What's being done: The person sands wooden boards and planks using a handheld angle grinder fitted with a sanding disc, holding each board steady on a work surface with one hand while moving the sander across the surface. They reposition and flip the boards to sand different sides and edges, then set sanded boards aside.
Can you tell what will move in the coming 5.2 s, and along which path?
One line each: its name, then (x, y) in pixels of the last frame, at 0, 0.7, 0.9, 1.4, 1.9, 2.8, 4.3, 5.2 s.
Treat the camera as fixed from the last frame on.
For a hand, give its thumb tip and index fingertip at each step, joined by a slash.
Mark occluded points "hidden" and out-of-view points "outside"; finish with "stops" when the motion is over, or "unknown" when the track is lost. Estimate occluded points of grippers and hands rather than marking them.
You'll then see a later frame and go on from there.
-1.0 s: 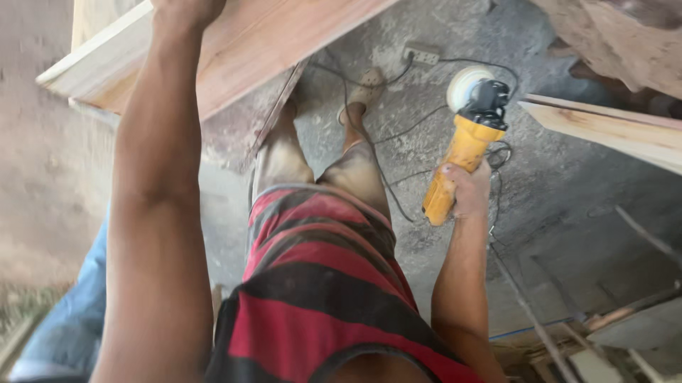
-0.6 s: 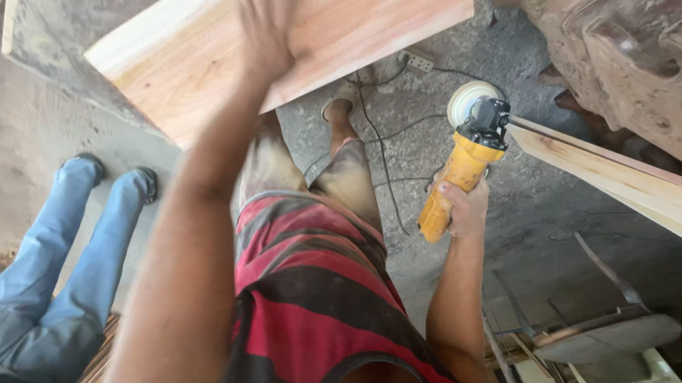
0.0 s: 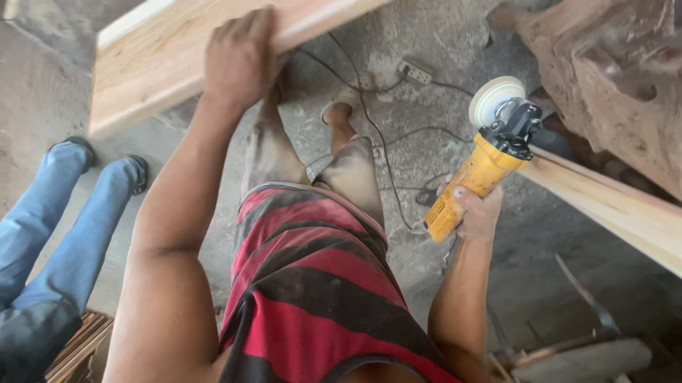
yellow angle grinder with sanding disc: (486, 162) (290, 89) (248, 72) (122, 51) (85, 69) (157, 51) (171, 48) (215, 49)
wide pale wooden board: (272, 19) outside outside outside outside outside hidden outside
left hand: (257, 56)/(263, 19) outside (96, 4)/outside (103, 10)/outside (107, 15)/outside (114, 16)/outside unknown
right hand: (458, 190)/(465, 164) (278, 141)/(286, 101) (243, 135)/(250, 90) (136, 117)/(134, 71) (103, 129)/(100, 82) (164, 114)/(171, 65) (171, 105)/(173, 61) (207, 100)/(228, 61)

